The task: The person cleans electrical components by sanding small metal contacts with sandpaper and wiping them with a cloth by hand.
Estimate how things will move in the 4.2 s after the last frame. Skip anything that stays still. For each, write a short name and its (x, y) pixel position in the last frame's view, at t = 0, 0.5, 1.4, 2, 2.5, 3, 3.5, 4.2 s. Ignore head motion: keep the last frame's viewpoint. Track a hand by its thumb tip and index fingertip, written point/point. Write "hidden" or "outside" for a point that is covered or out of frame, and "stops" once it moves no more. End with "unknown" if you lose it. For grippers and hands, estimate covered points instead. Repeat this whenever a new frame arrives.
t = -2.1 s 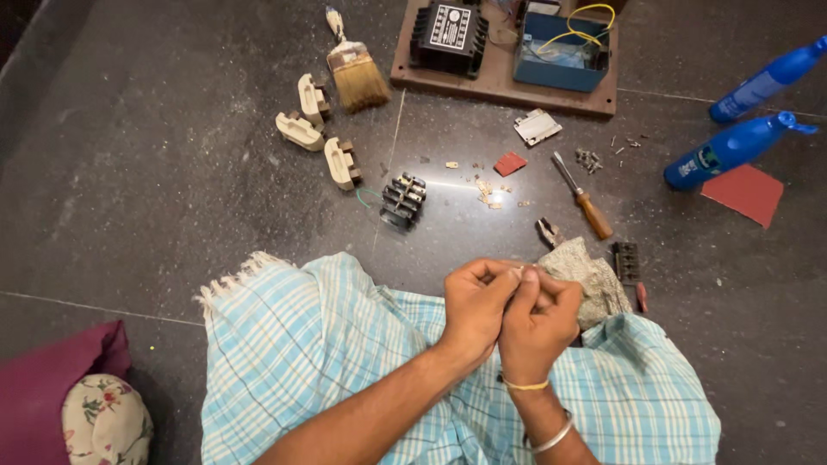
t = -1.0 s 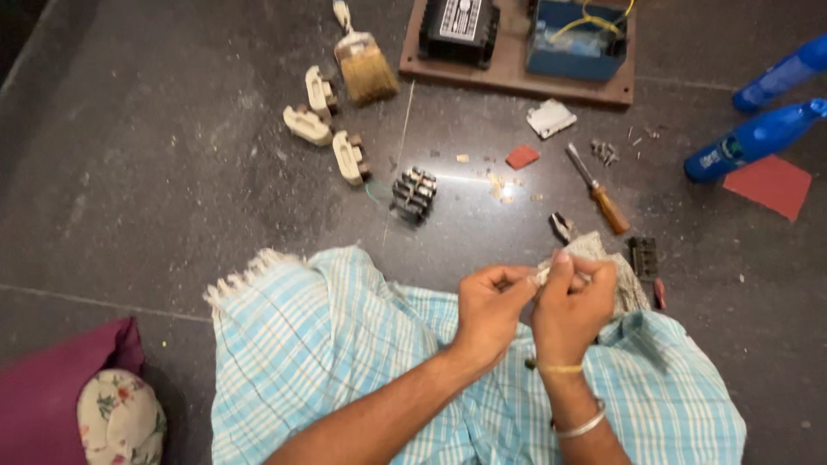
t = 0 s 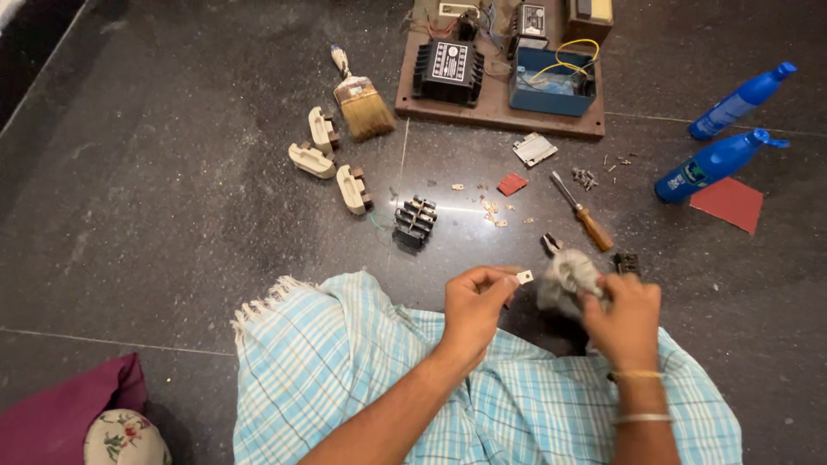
grey cloth rag: (569, 282) (544, 316) (542, 313) (535, 309) (555, 314) (538, 294) (536, 300) (537, 289)
left hand: (513, 280)/(516, 283) (537, 304)/(525, 304) (548, 297)/(548, 278) (514, 277)/(514, 269) (539, 282)/(527, 290) (518, 262)/(509, 242) (519, 270)/(517, 261) (527, 276)/(524, 270)
right hand: (584, 294)/(597, 282) (557, 272)/(549, 280) (560, 272)/(562, 262) (529, 290)/(528, 273) (546, 289)/(543, 276) (550, 267)/(541, 274) (550, 278)/(539, 269) (548, 278)/(546, 272)

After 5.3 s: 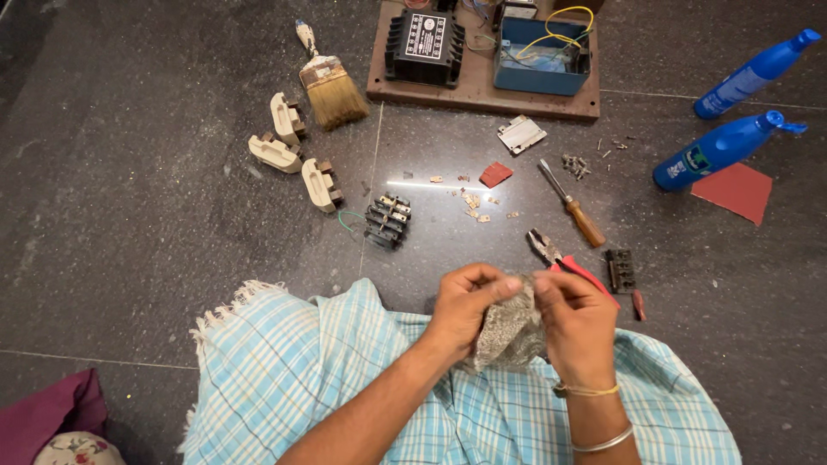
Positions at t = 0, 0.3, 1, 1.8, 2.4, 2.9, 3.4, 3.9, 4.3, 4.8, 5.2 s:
grey cloth rag: (509, 325) (520, 339) (495, 328) stops
small metal contact plate: hidden (564, 270) (508, 294) hidden hidden (385, 188) (381, 185) (391, 198) (396, 207) stops
left hand: (511, 286)/(509, 286) (512, 288)/(508, 284) (504, 291)/(501, 292) (378, 232)/(384, 191) (386, 196)/(385, 190) (379, 182)/(386, 195) (375, 178)/(382, 182) (385, 199)/(383, 204) (387, 208)/(386, 207) (393, 207)/(381, 210) (393, 209)/(378, 209)
right hand: (541, 282)/(537, 273) (578, 270)/(570, 268) (520, 295)/(514, 285) (423, 234)/(420, 232) (402, 197)/(399, 174) (389, 190)/(394, 168) (387, 185)/(400, 170) (398, 192)/(407, 180) (431, 209)/(438, 207) (411, 236)/(419, 206) (409, 235)/(419, 208)

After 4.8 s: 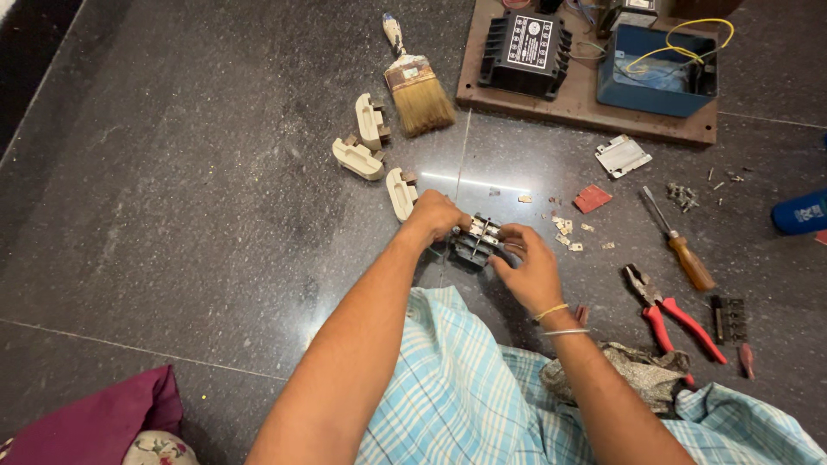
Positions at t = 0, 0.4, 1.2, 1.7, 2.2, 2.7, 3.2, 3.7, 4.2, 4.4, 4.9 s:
grey cloth rag: (618, 377) (618, 377) (618, 377) (618, 377) (618, 377) (600, 396) (620, 386) stops
folded red sandpaper piece: (581, 314) (581, 314) (581, 314) (581, 314) (581, 314) (581, 314) (570, 341) (619, 319) (614, 309) (620, 311) (631, 309)
small metal contact plate: hidden hidden hidden (575, 249) (589, 318) (576, 301) (569, 315) hidden hidden hidden hidden
left hand: (470, 224)/(456, 225) (471, 226)/(453, 224) (489, 198)/(475, 179) (586, 295)/(573, 277) (588, 314)/(574, 315) (575, 301)/(563, 297) (571, 318)/(557, 314) (538, 325)/(532, 316) (605, 312)/(593, 315) (602, 304)/(598, 310) (611, 298)/(614, 297)
right hand: (492, 260)/(504, 229) (492, 260)/(506, 231) (547, 241)/(551, 232) (577, 252)/(583, 246) (597, 323)/(592, 321) (600, 402)/(593, 376) (569, 330)/(589, 320) (624, 307)/(623, 304) (620, 311)/(630, 300) (637, 310)/(627, 307) (648, 305)/(636, 295)

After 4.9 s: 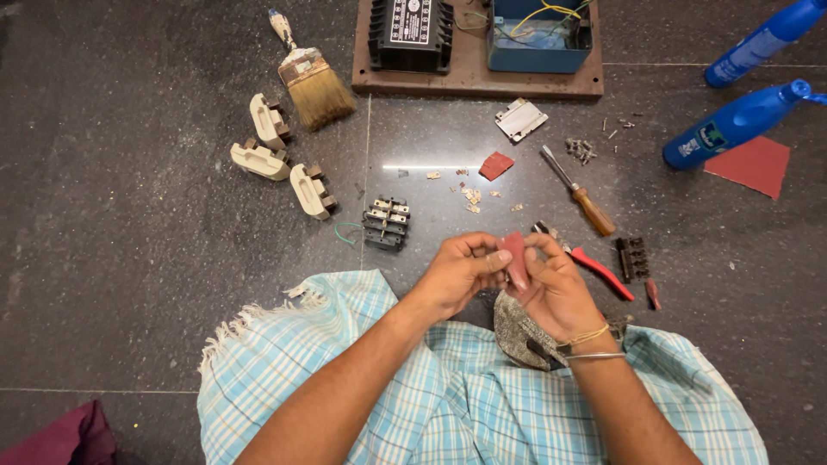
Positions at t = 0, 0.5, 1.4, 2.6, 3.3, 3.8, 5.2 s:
folded red sandpaper piece: (514, 260) (510, 248) (508, 253) (506, 266) (503, 268) (506, 275) (514, 286)
left hand: (502, 254)/(507, 252) (502, 251)/(505, 244) (500, 255)/(504, 237) (487, 270)/(498, 255) (488, 269)/(497, 255) (482, 277)/(497, 265) (510, 293)/(506, 280)
right hand: (534, 254)/(524, 247) (509, 263)/(515, 236) (510, 264)/(516, 244) (508, 274)/(513, 261) (507, 273)/(508, 262) (506, 282)/(512, 272) (516, 289)/(516, 287)

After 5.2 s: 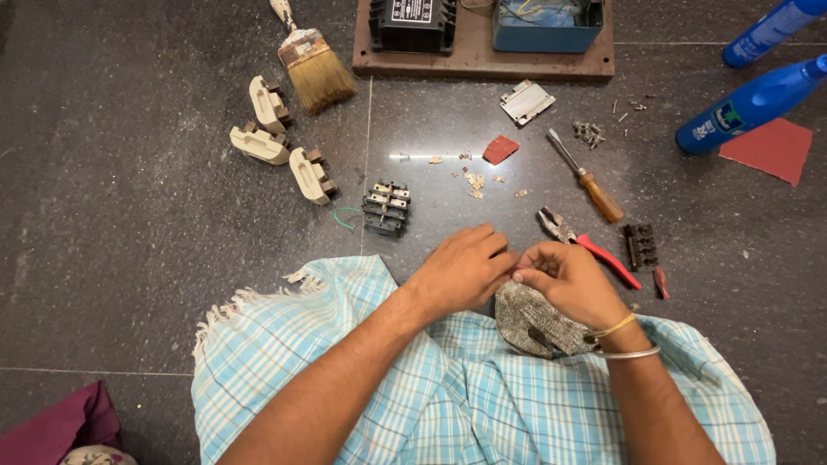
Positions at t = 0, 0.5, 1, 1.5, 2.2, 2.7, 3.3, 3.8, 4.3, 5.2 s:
folded red sandpaper piece: (513, 270) (511, 278) (519, 271) (513, 271) (517, 252) (519, 246) (518, 247) (515, 252) (516, 251) (511, 243)
left hand: (510, 278)/(506, 266) (502, 290)/(496, 282) (509, 288)/(491, 281) (510, 285)/(489, 287) (496, 258)/(498, 259) (499, 248)/(501, 242) (487, 246)/(507, 226) (486, 259)/(508, 241) (505, 255)/(511, 245) (506, 230)/(516, 240)
right hand: (517, 276)/(518, 274) (517, 278)/(519, 295) (522, 286)/(521, 265) (529, 274)/(530, 259) (532, 262)/(542, 250) (533, 262)/(534, 251) (528, 262)/(528, 258) (519, 266)/(519, 246) (526, 260)/(520, 244) (517, 251)/(520, 240)

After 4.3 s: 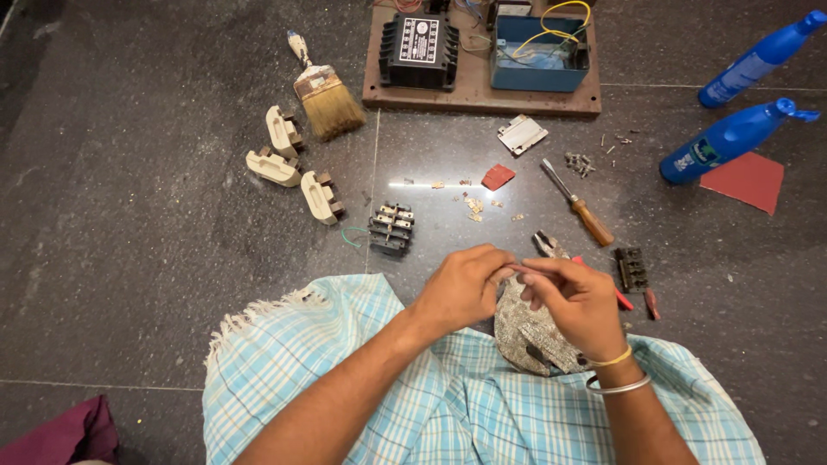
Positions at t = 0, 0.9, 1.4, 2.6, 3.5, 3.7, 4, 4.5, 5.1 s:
folded red sandpaper piece: (519, 269) (515, 261) (512, 263) (523, 268) (521, 261) (524, 267) (528, 253) (523, 263) (501, 263)
left hand: (510, 272)/(516, 263) (510, 249)/(519, 258) (515, 272)/(509, 265) (515, 269)/(509, 251) (508, 258)/(511, 257) (511, 261)/(514, 250) (526, 279)/(517, 275) (506, 267)/(498, 261) (509, 263)/(495, 261)
right hand: (529, 277)/(523, 262) (521, 269)/(524, 258) (524, 272)/(536, 267) (545, 269)/(545, 259) (542, 277)/(530, 255) (539, 275)/(537, 269) (542, 264)/(551, 256) (532, 287)/(527, 263) (503, 280)/(518, 254)

